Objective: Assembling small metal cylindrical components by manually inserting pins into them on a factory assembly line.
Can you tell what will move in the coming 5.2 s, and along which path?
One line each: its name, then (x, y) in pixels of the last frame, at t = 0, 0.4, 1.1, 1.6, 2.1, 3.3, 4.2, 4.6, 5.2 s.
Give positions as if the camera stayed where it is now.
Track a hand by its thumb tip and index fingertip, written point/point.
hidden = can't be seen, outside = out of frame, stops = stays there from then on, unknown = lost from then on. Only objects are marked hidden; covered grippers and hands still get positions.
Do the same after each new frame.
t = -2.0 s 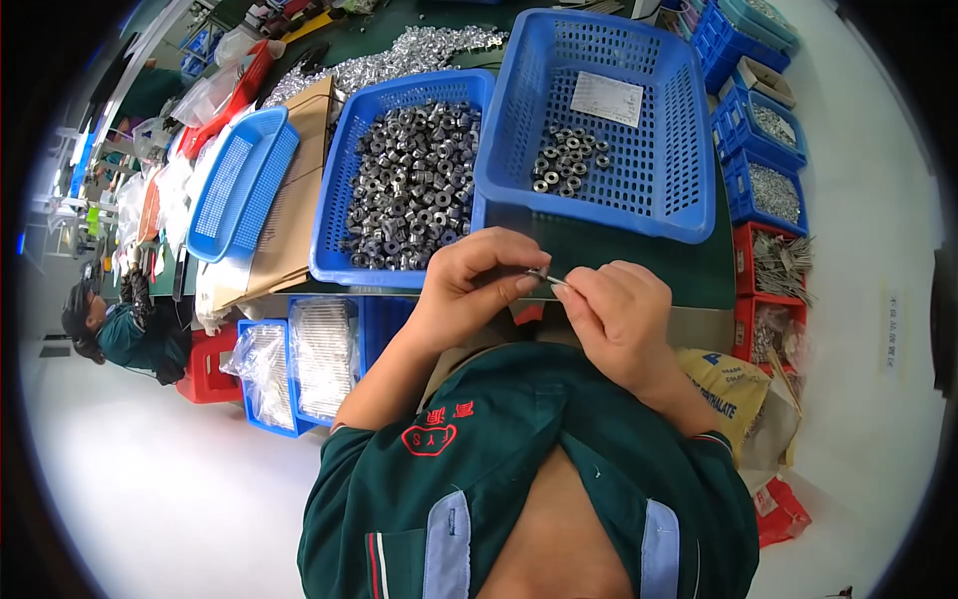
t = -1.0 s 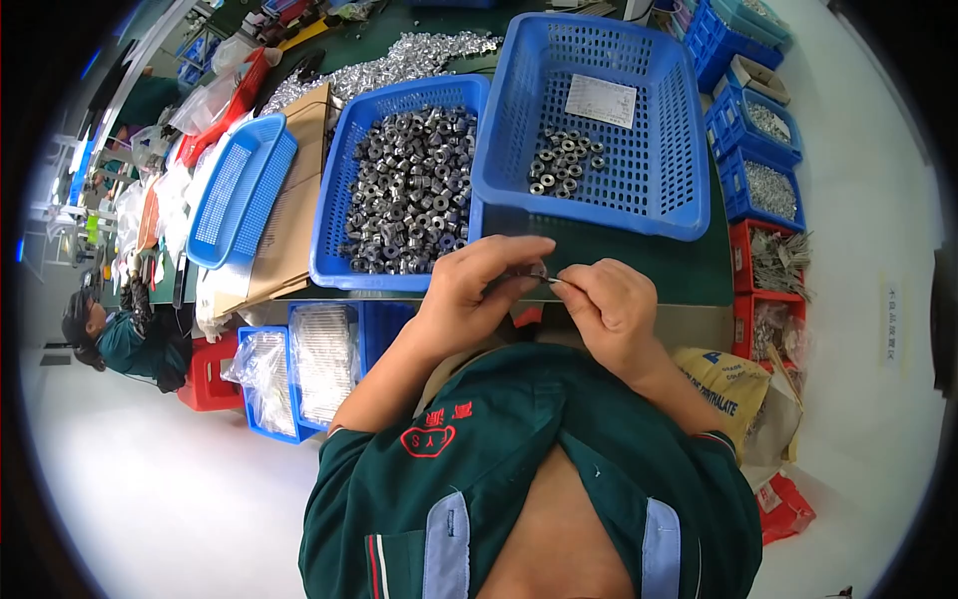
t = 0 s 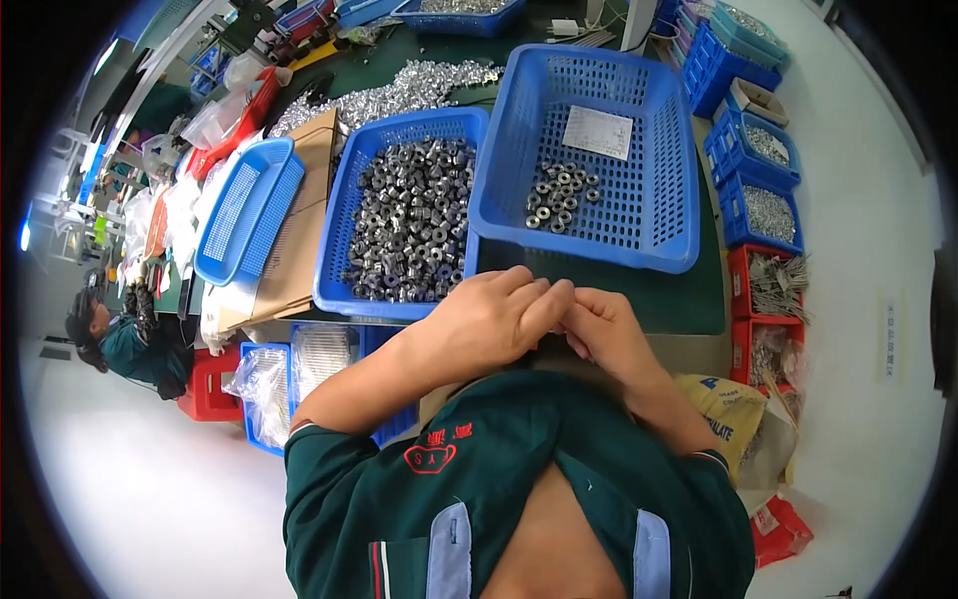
thin metal pin tool: (551, 312) (556, 313) (553, 321) (545, 330) (546, 331) (520, 359) (531, 377) (523, 381) (547, 334)
small metal collar: hidden hidden hidden hidden (467, 206) (504, 354) (510, 371) (510, 378) hidden
left hand: (530, 321)/(562, 284) (529, 205)/(539, 202) (442, 150)/(442, 142) (443, 166)/(447, 157) (467, 219)/(458, 189) (498, 361)/(495, 328) (500, 376)/(495, 335) (498, 381)/(510, 346) (498, 372)/(522, 336)
right hand: (555, 303)/(559, 325) (562, 313)/(562, 333) (559, 326)/(554, 333) (552, 336)/(548, 342) (553, 332)/(547, 334) (528, 356)/(529, 376) (534, 384)/(538, 377) (533, 383)/(535, 379) (530, 351)/(536, 364)

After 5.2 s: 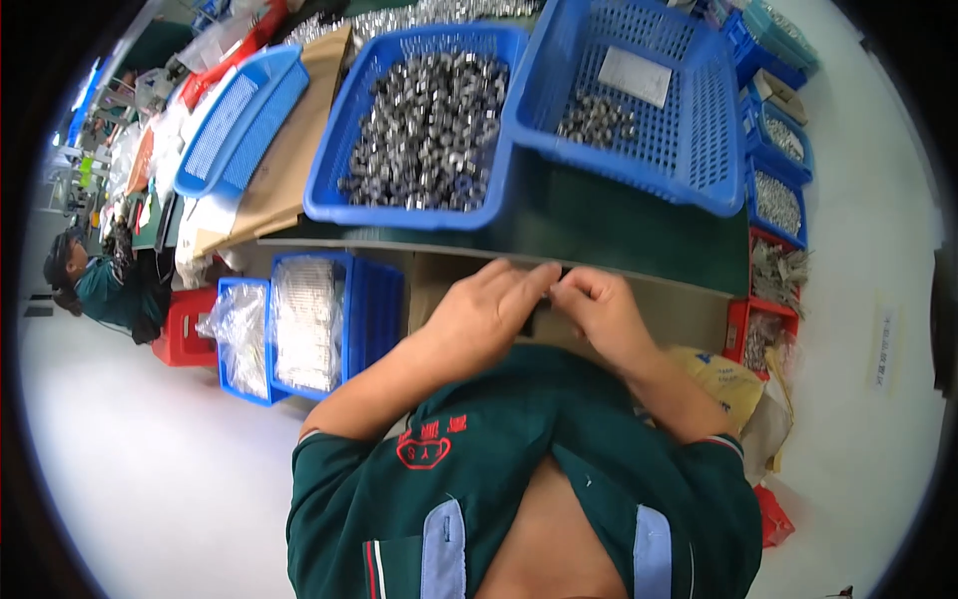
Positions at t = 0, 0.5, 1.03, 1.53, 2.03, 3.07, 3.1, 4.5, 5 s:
thin metal pin tool: (573, 271) (590, 239) (591, 244) (594, 240) (597, 242) (572, 273) (573, 274) (551, 292) (557, 289)
small metal collar: hidden hidden hidden hidden hidden (549, 266) (550, 267) (533, 292) (538, 294)
left hand: (515, 310)/(551, 267) (557, 126)/(572, 121) (568, 93)/(584, 88) (440, 81)/(426, 80) (445, 64)/(462, 63) (538, 254)/(545, 254) (540, 257)/(546, 254) (531, 275)/(542, 278) (529, 275)/(541, 284)
right hand: (551, 289)/(556, 306) (595, 241)/(609, 254) (597, 246)/(609, 256) (600, 241)/(610, 252) (602, 244)/(612, 254) (572, 276)/(582, 278) (572, 277)/(582, 279) (558, 290)/(567, 291) (558, 294)/(565, 288)

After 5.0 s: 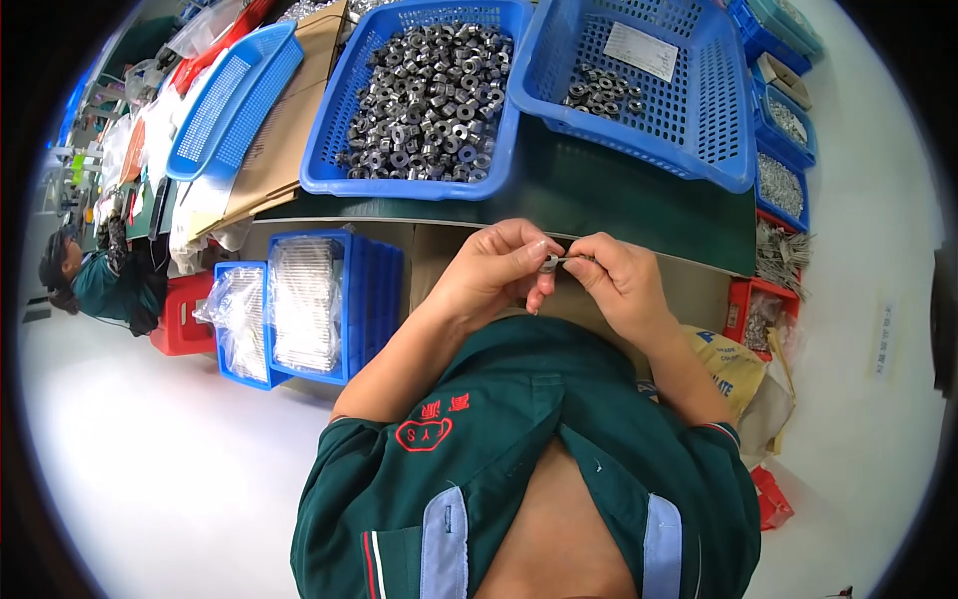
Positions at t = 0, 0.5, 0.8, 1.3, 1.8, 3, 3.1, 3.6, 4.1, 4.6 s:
thin metal pin tool: (567, 259) (598, 272) (600, 296) (595, 308) (589, 309) (567, 288) (562, 284) (549, 292) (554, 278) (532, 292)
small metal collar: (548, 264) (564, 285) (580, 306) (578, 313) (572, 312) (546, 286) (542, 286) (533, 296) (501, 288) (508, 292)
left hand: (539, 243)/(551, 254) (568, 303)/(575, 273) (582, 320)/(586, 292) (580, 330)/(582, 307) (573, 327)/(577, 309) (548, 302)/(555, 278) (544, 302)/(549, 275) (537, 306)/(538, 285) (503, 302)/(504, 275) (511, 305)/(510, 284)
right hand: (568, 264)/(575, 258) (591, 277)/(592, 273) (604, 289)/(601, 294) (598, 295)/(606, 319) (591, 299)/(596, 314) (572, 285)/(571, 295) (568, 280)/(567, 294) (556, 284)/(560, 296) (553, 284)/(555, 281) (532, 297)/(537, 288)

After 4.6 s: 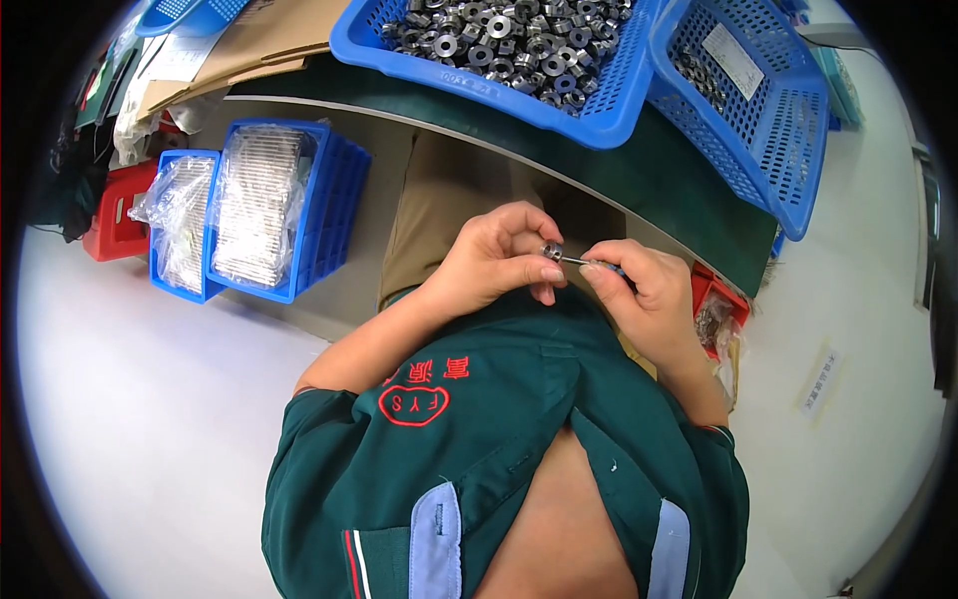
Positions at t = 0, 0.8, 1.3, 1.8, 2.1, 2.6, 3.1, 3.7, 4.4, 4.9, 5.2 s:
thin metal pin tool: (590, 264) (576, 272) (574, 267) (570, 260) (569, 250) (575, 242) (529, 237) (526, 254) (526, 250) (517, 253) (535, 253)
small metal collar: (552, 252) (555, 262) (556, 259) (549, 253) (545, 243) (517, 237) (507, 235) (508, 258) (481, 258) (485, 263) (490, 265)
left hand: (555, 268)/(554, 242) (565, 283)/(553, 250) (566, 281)/(552, 250) (563, 274)/(551, 244) (556, 271)/(548, 233) (516, 248)/(515, 228) (508, 251)/(511, 226) (514, 269)/(517, 249) (485, 272)/(480, 239) (483, 276)/(488, 242) (486, 280)/(495, 247)
right hand: (589, 270)/(595, 261) (587, 267)/(581, 291) (586, 269)/(587, 277) (576, 264)/(575, 273) (572, 255)/(580, 250) (579, 248)/(587, 244) (539, 245)/(547, 232) (542, 257)/(546, 257) (538, 258)/(531, 239) (530, 256)/(540, 249) (532, 258)/(535, 246)

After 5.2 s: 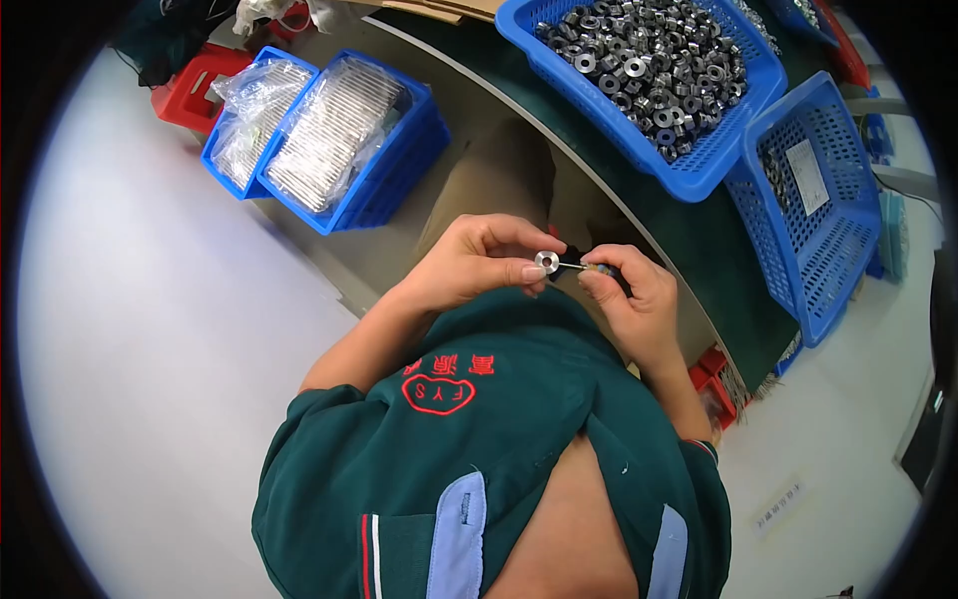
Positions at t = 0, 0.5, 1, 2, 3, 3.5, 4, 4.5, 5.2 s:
thin metal pin tool: (588, 268) (575, 276) (522, 238) (318, 12) (334, 141) (341, 145) (340, 139) (265, 75) (275, 55)
small metal collar: (546, 262) (552, 269) (503, 229) (289, 11) (322, 142) (326, 137) (328, 134) (247, 76) (260, 57)
left hand: (539, 272)/(556, 249) (546, 286)/(564, 256) (498, 239)/(507, 197) (423, 208)/(421, 188) (318, 159)/(323, 143) (315, 149)/(319, 139) (332, 148)/(335, 133) (385, 177)/(370, 153) (382, 182)/(385, 173)
right hand: (585, 270)/(590, 263) (580, 282)/(580, 282) (529, 233)/(525, 255) (324, 8)/(319, 41) (334, 140)/(340, 152) (339, 151)/(348, 155) (345, 145)/(349, 163) (273, 70)/(278, 95) (278, 48)/(283, 67)

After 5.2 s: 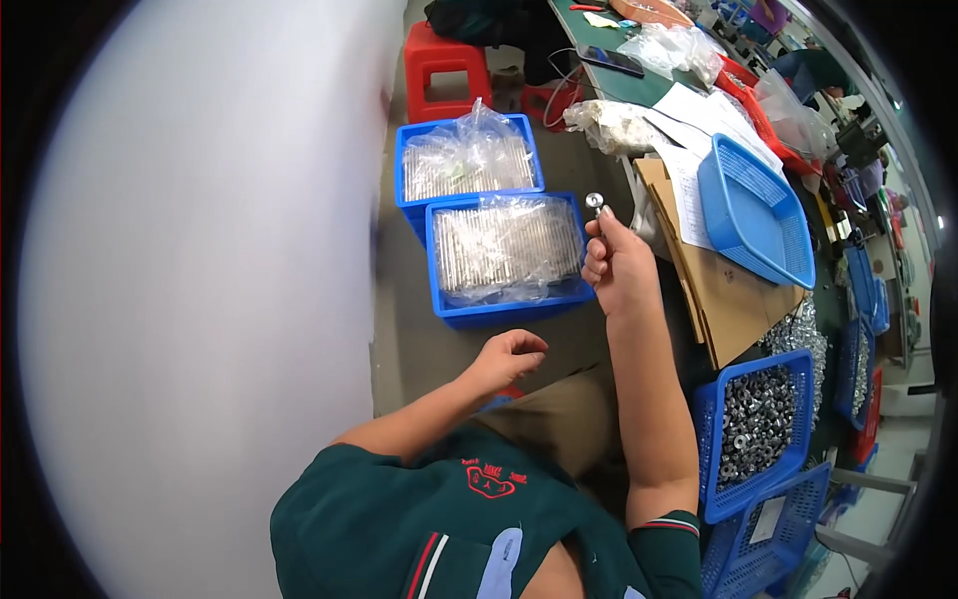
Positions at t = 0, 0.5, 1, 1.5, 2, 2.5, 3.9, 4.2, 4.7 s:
thin metal pin tool: (600, 213) (561, 353) (594, 438) (596, 471) (605, 479) (625, 518) (650, 529) (657, 534) (718, 542)
small metal collar: (594, 201) (557, 347) (600, 339) (671, 313) (724, 292) (724, 297) (746, 320) stops
small metal collar: hidden hidden hidden hidden hidden hidden (743, 440) (762, 469) (728, 503)
left hand: (543, 357)/(546, 349) (550, 335)/(560, 332) (592, 341)/(597, 337) (723, 302)/(730, 294) (711, 291)/(723, 272) (711, 295)/(721, 279) (737, 436)/(741, 429) (763, 463)/(770, 460) (729, 495)/(738, 493)
right hand: (608, 212)/(595, 229) (564, 350)/(556, 367) (594, 443)/(587, 452) (594, 476)/(585, 482) (604, 485)/(595, 491) (623, 526)/(618, 524) (645, 538)/(641, 537) (654, 541)/(651, 539) (714, 544)/(722, 540)

